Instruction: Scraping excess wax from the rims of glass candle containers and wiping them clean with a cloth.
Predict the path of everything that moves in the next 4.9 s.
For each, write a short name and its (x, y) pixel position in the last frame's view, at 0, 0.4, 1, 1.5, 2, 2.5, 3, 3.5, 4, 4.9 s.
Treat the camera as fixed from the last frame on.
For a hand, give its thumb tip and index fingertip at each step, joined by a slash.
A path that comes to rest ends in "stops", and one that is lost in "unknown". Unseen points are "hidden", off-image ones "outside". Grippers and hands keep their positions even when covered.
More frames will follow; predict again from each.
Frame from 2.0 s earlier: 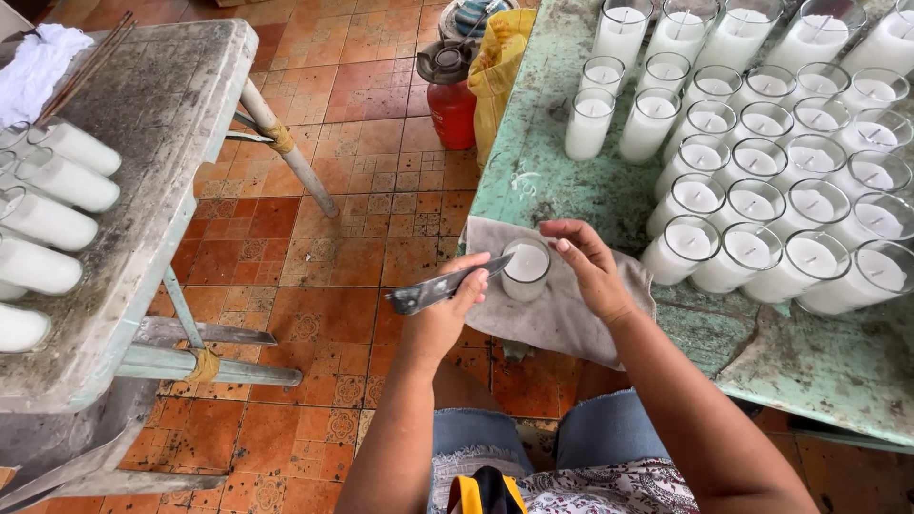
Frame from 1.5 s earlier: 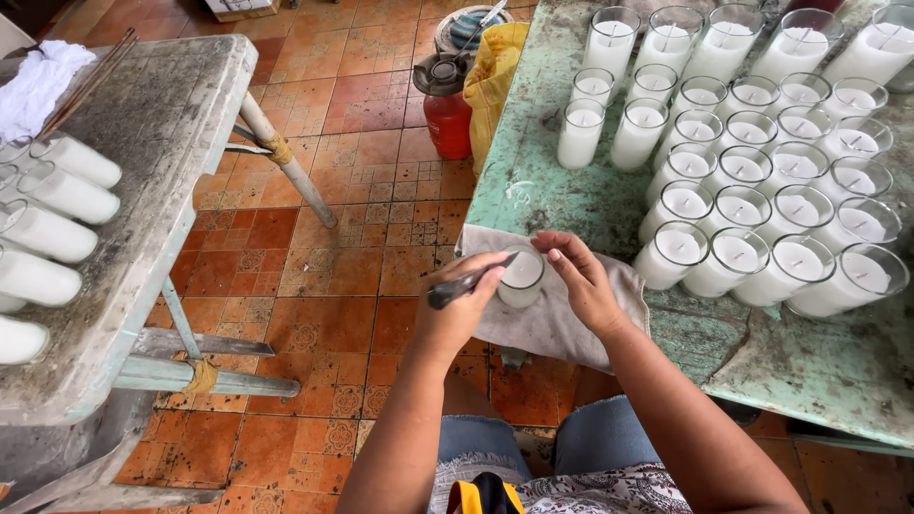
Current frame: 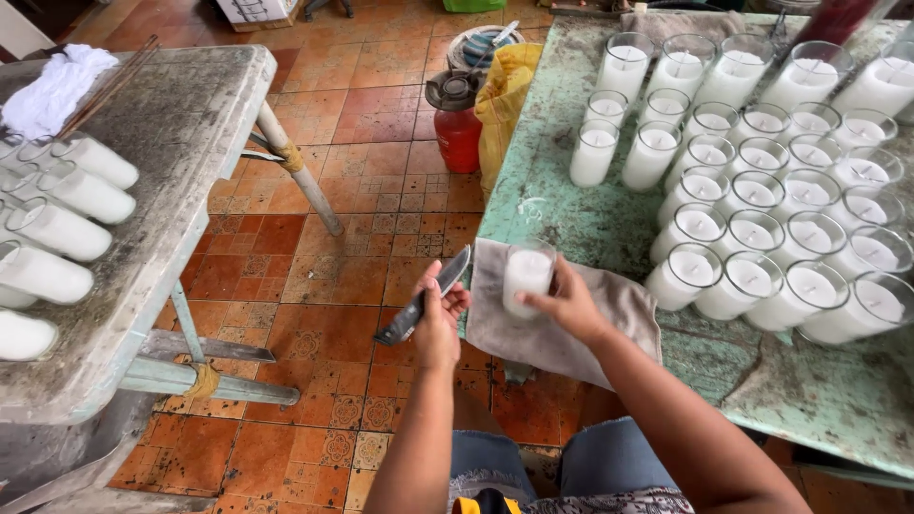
black-handled knife: (426, 297) (425, 307) (382, 276) (424, 287) (466, 307) (506, 317) (507, 315) (506, 317) (507, 318) (512, 312)
white candle in glass: (528, 280) (528, 218) (549, 287) (546, 287) (554, 291) stops
left hand: (427, 281)/(436, 265) (430, 289)/(436, 272) (387, 248)/(381, 231) (433, 263)/(449, 251) (485, 286)/(497, 275) (525, 296)/(536, 281) (524, 293)/(537, 279) (524, 294)/(536, 280) (526, 294)/(538, 282) (529, 292)/(544, 285)
right hand: (513, 304)/(531, 259) (553, 193)/(519, 210) (521, 315)/(557, 262) (529, 317)/(554, 254) (525, 321)/(558, 266) (529, 316)/(565, 270) (525, 312)/(566, 267) (526, 312)/(565, 265) (524, 311)/(562, 267) (524, 311)/(558, 268)

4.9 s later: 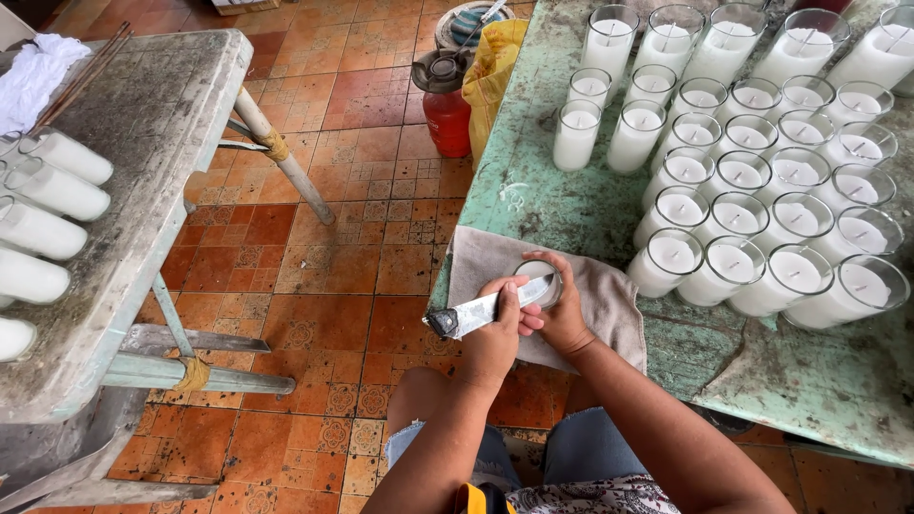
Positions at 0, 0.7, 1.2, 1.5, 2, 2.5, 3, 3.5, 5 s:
black-handled knife: (490, 306) (478, 284) (424, 272) (459, 274) (473, 304) (455, 302) (456, 292) (450, 286) (416, 303)
white candle in glass: (537, 284) (527, 287) (512, 273) (511, 276) (512, 274) (510, 280) (513, 282) (513, 283) (527, 263)
left hand: (506, 285)/(522, 277) (503, 275)/(519, 278) (461, 263)/(464, 246) (487, 259)/(492, 249) (495, 277)/(496, 270) (490, 272)/(492, 266) (488, 268)/(493, 262) (484, 268)/(488, 264) (432, 281)/(436, 275)
right hand: (505, 303)/(539, 258) (502, 319)/(513, 260) (504, 304)/(513, 248) (508, 308)/(513, 251) (503, 313)/(516, 252) (499, 326)/(501, 252) (504, 315)/(502, 256) (498, 322)/(507, 259) (501, 282)/(537, 235)

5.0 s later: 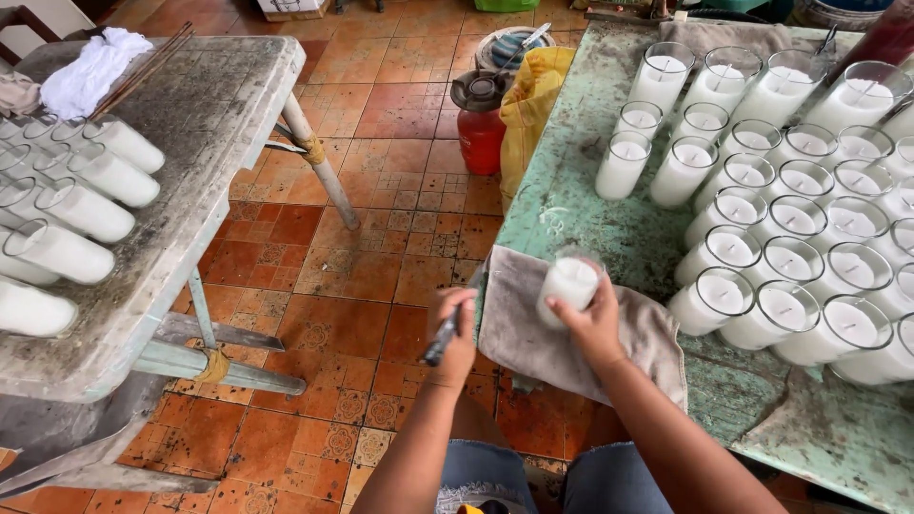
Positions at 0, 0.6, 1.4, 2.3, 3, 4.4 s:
black-handled knife: (453, 318) (438, 310) (401, 313) (515, 301) (474, 348) (472, 343)
white candle in glass: (568, 288) (558, 297) (556, 232) (569, 304) (549, 322) (545, 334)
left hand: (471, 298)/(475, 292) (453, 290)/(464, 287) (410, 287)/(421, 279) (569, 297)/(569, 289) (515, 337)/(519, 332) (507, 332)/(508, 333)
right hand: (540, 305)/(580, 261) (526, 327)/(570, 273) (528, 234)/(557, 211) (536, 332)/(571, 281) (577, 348)/(535, 304) (576, 353)/(526, 316)

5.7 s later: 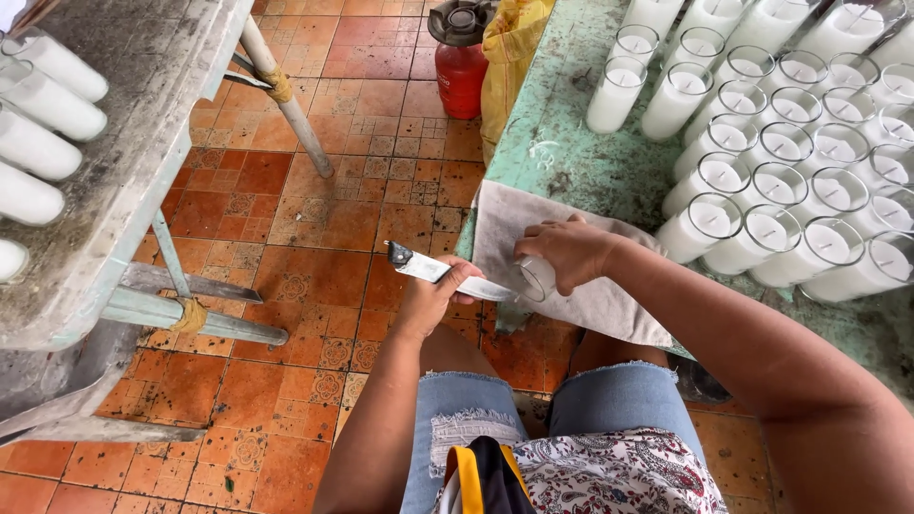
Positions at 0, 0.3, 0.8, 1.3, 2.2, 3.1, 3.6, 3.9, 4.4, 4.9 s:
black-handled knife: (451, 277) (455, 271) (457, 274) (420, 278) (461, 282) (405, 286) (419, 248) (457, 232) (437, 242) (505, 261)
white candle in glass: (537, 276) (537, 276) (536, 277) (536, 275) (531, 277) (566, 244) (563, 242) (566, 244) stops
left hand: (470, 264)/(476, 270) (475, 258)/(480, 260) (478, 260)/(480, 261) (423, 259)/(432, 270) (474, 268)/(481, 272) (408, 261)/(418, 255) (403, 231)/(435, 213) (461, 213)/(471, 195) (447, 222)/(453, 216) (541, 240)/(540, 228)
right hand: (569, 290)/(518, 261) (568, 292)/(516, 262) (566, 291)/(515, 260) (566, 290)/(520, 262) (565, 291)/(517, 259) (536, 270)/(567, 211) (539, 272)/(573, 210) (544, 270)/(574, 214) (547, 266)/(591, 217) (541, 273)/(590, 212)

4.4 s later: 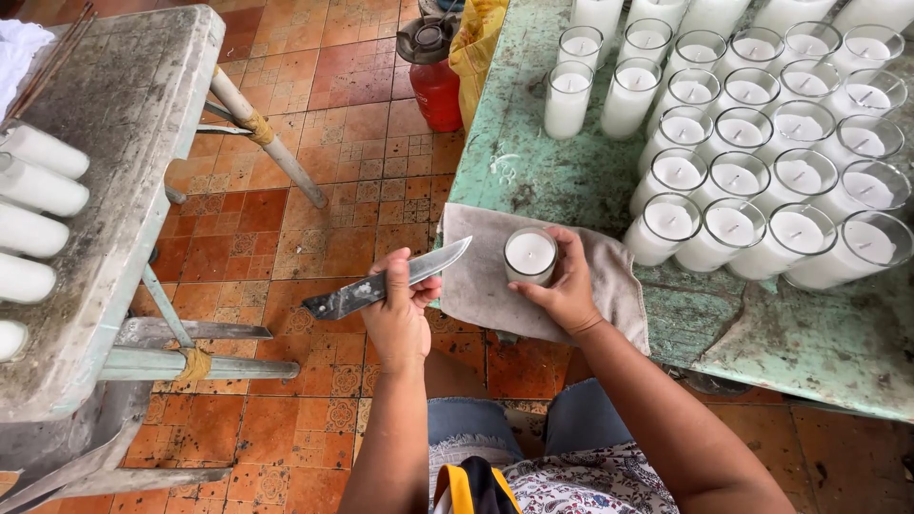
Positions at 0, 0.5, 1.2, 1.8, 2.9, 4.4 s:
black-handled knife: (388, 281) (442, 299) (486, 317) (484, 315) (488, 323) (476, 311)
left hand: (395, 260)/(403, 252) (475, 274)/(475, 261) (514, 274)/(521, 262) (510, 270)/(519, 261) stops

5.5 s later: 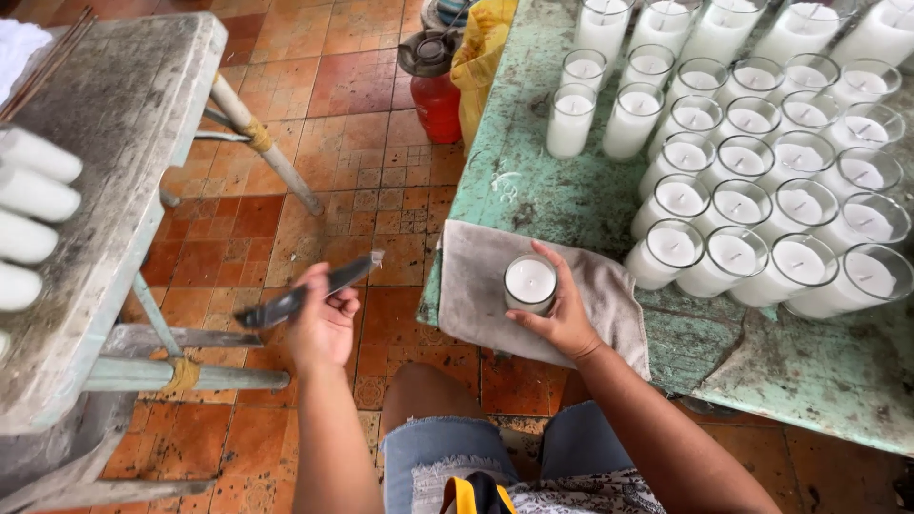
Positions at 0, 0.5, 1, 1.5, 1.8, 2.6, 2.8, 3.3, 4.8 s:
black-handled knife: (310, 291) (391, 363) (373, 360) (384, 314) (378, 301) (462, 297) (453, 291) (447, 275) (388, 286)
white candle in glass: (530, 284) (521, 260) (507, 234) (527, 288) (533, 288) (503, 291) (498, 291) (489, 297) (508, 293)
left hand: (319, 277)/(324, 267) (399, 350)/(404, 341) (377, 345)/(382, 336) (406, 301)/(412, 295) (397, 283)/(410, 272) (493, 288)/(484, 288) (486, 285)/(477, 284) (471, 274)/(461, 286) (409, 267)/(429, 278)
right hand: (501, 317)/(532, 244) (509, 268)/(518, 226) (485, 265)/(500, 210) (494, 316)/(527, 255) (502, 317)/(543, 259) (490, 323)/(501, 259) (488, 324)/(494, 260) (486, 326)/(484, 266) (493, 323)/(512, 259)

